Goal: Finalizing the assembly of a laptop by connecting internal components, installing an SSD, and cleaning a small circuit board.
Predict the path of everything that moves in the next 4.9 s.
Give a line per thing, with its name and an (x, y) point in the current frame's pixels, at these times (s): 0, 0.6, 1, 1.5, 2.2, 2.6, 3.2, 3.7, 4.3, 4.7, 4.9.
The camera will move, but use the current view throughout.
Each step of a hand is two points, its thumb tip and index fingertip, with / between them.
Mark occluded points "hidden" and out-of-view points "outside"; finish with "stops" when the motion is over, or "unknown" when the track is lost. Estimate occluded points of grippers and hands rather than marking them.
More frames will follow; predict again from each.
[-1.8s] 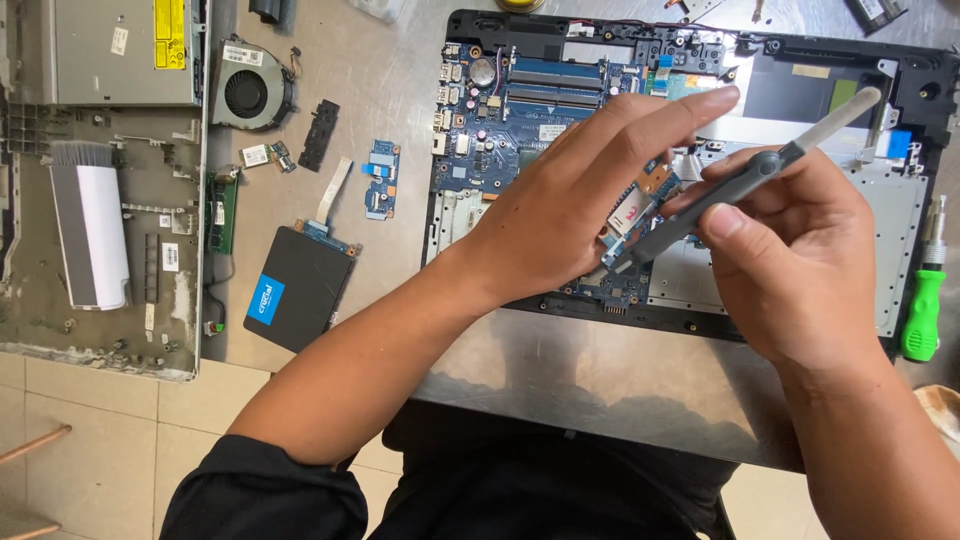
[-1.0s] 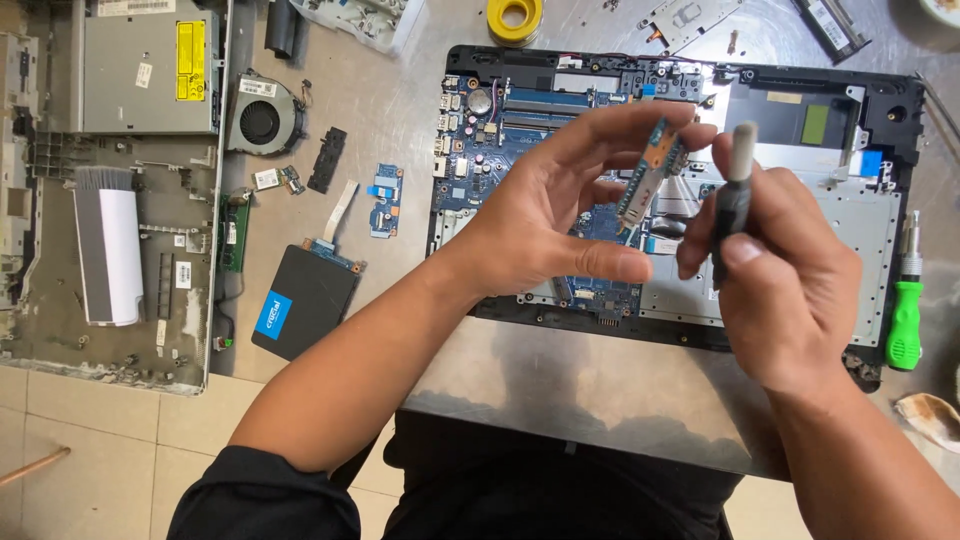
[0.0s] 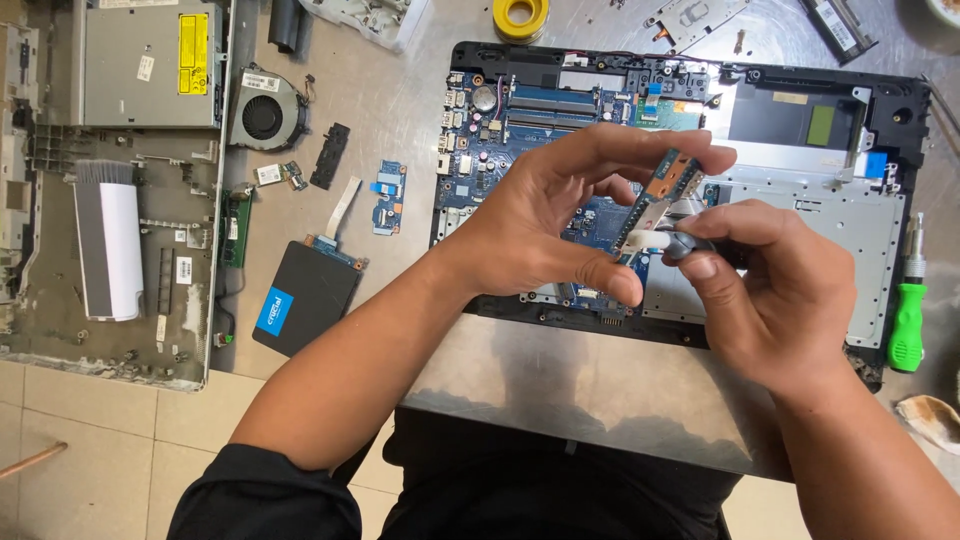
small circuit board with ports: (655, 201) (660, 218) (665, 214) (663, 200) (655, 189) (659, 197) (657, 200) (641, 159) (644, 163) (659, 197) (669, 200)
gray cleaning pen with white tip: (684, 245) (697, 231) (695, 235) (695, 248) (682, 239) (691, 244) (706, 239) (756, 179) (750, 183) (769, 196) (776, 201)
left hand: (638, 301)/(690, 150) (638, 307)/(694, 171) (634, 292)/(704, 159) (640, 295)/(692, 146) (648, 276)/(690, 129) (646, 284)/(695, 141) (627, 281)/(698, 141) (608, 140)/(681, 144) (637, 166)/(682, 145) (659, 215)/(703, 168) (661, 218)/(710, 172)
right hand: (697, 253)/(708, 228) (712, 242)/(715, 219) (719, 231)/(691, 222) (725, 238)/(719, 243) (708, 234)/(657, 241) (720, 239)/(686, 241) (729, 229)/(722, 243) (744, 177)/(761, 165) (733, 176)/(754, 167) (701, 189)/(759, 179) (711, 190)/(767, 181)

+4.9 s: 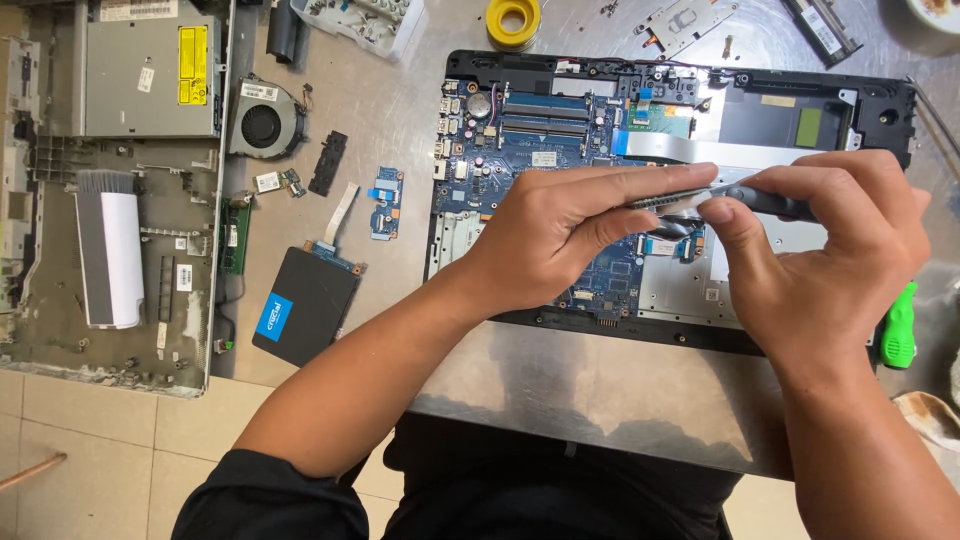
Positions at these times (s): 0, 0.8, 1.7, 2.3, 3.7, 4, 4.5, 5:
small circuit board with ports: (660, 201) (656, 189) (650, 193) (682, 163) (656, 174) (655, 174) (658, 190) (649, 175)
gray cleaning pen with white tip: (765, 201) (768, 207) (768, 208) (760, 206) (743, 204) (741, 202) (739, 217) (714, 214)
left hand: (653, 218)/(699, 173) (646, 203)/(688, 170) (644, 208)/(688, 174) (663, 231)/(697, 197) (644, 191)/(675, 146) (639, 188)/(673, 157) (648, 195)/(679, 176) (660, 220)/(670, 116)
right hand: (702, 191)/(756, 182) (710, 194)/(757, 187) (705, 194)/(752, 192) (791, 191)/(725, 178) (697, 197)/(714, 176) (699, 194)/(718, 174) (687, 201)/(708, 192) (729, 181)/(717, 203)

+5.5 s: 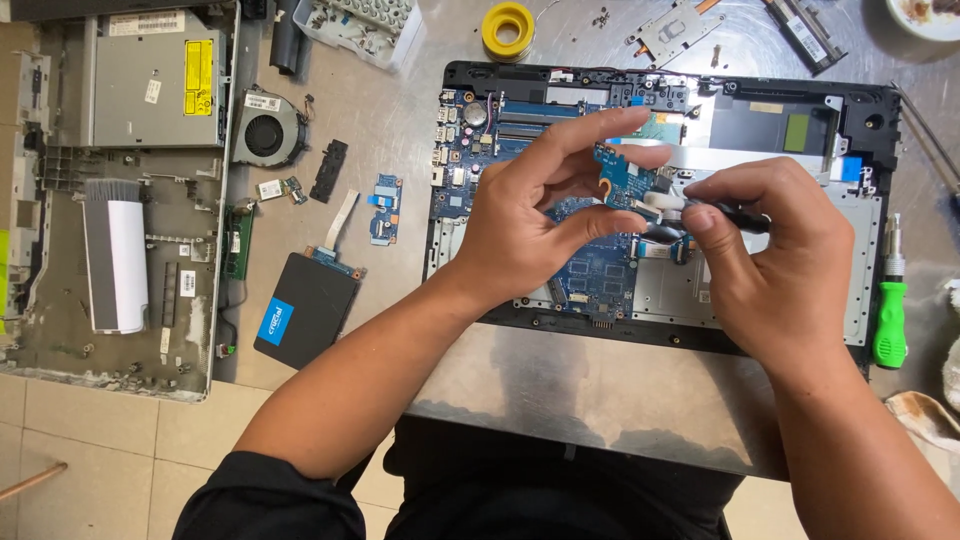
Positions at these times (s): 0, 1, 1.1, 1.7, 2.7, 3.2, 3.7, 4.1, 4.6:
small circuit board with ports: (627, 179) (627, 195) (630, 191) (620, 165) (614, 167) (608, 171) (622, 171) (607, 177) (605, 163)
gray cleaning pen with white tip: (732, 214) (696, 219) (690, 214) (679, 214) (661, 227) (662, 225) (682, 216) (670, 217) (654, 222)
left hand: (642, 228)/(632, 118) (651, 232)/(649, 171) (652, 231)/(652, 163) (642, 212)/(619, 124) (640, 212)/(619, 126) (642, 217)/(628, 134) (646, 228)/(641, 129) (643, 223)/(629, 124) (639, 215)/(616, 124)
right hand: (692, 200)/(699, 196) (691, 209)/(696, 205) (693, 205)/(699, 194) (665, 223)/(670, 184) (674, 240)/(663, 208) (677, 226)/(648, 199) (712, 200)/(678, 185) (660, 236)/(659, 183) (673, 244)/(642, 188)

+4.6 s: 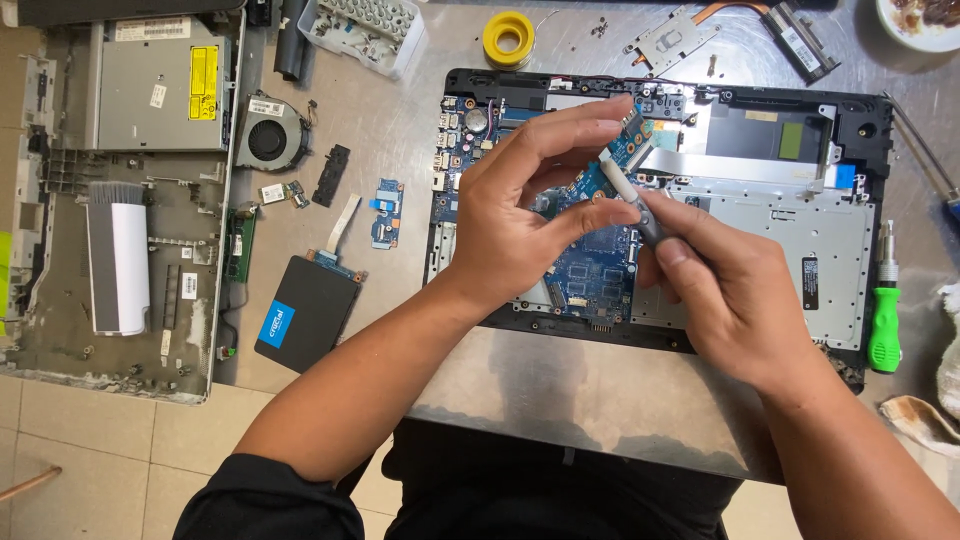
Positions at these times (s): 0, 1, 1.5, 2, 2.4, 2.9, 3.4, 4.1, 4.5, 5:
small circuit board with ports: (603, 168) (625, 155) (633, 156) (637, 159) (635, 163) (636, 182) (645, 187) (640, 182) (624, 187) (614, 183)
gray cleaning pen with white tip: (651, 226) (855, 218) (835, 215) (803, 201) (838, 202) (843, 219) (835, 231) (807, 255) (828, 248) (794, 255)
left hand: (636, 219)/(614, 130) (591, 155)/(598, 149) (626, 196)/(619, 168) (641, 212)/(624, 188) (635, 202)/(625, 178) (626, 199)/(636, 178) (637, 209)/(643, 188) (637, 208)/(639, 182) (647, 211)/(638, 169) (643, 213)/(629, 154)
right hand: (670, 248)/(640, 193) (859, 223)/(876, 198) (836, 229)/(869, 201) (809, 213)/(834, 185) (864, 206)/(876, 183) (877, 230)/(880, 200) (874, 247)/(880, 213) (805, 261)/(838, 238) (849, 259)/(871, 240) (807, 268)/(837, 242)

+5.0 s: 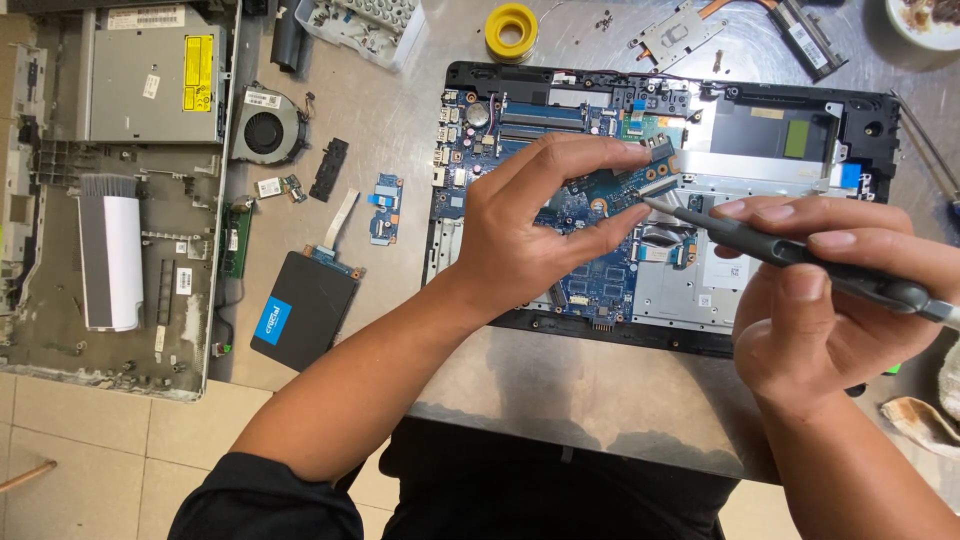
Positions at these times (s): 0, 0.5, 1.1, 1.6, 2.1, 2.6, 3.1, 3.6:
small circuit board with ports: (618, 183) (628, 174) (623, 169) (623, 182) (617, 163) (601, 139) (617, 147) (617, 168)
gray cleaning pen with white tip: (802, 260) (835, 233) (834, 223) (817, 236) (835, 237) (799, 265) stops
left hand: (648, 214)/(635, 154) (637, 209)/(634, 135) (627, 191)/(630, 156) (651, 228)/(636, 152) (611, 169)/(633, 125) (612, 165)/(623, 73) (633, 195)/(632, 71) (638, 207)/(631, 77)
right hand: (817, 273)/(846, 246) (860, 242)/(882, 219) (853, 232)/(878, 211) (825, 250)/(856, 223) (856, 255)/(881, 224) (785, 272)/(851, 248) (791, 266)/(847, 249) (778, 257)/(829, 249)

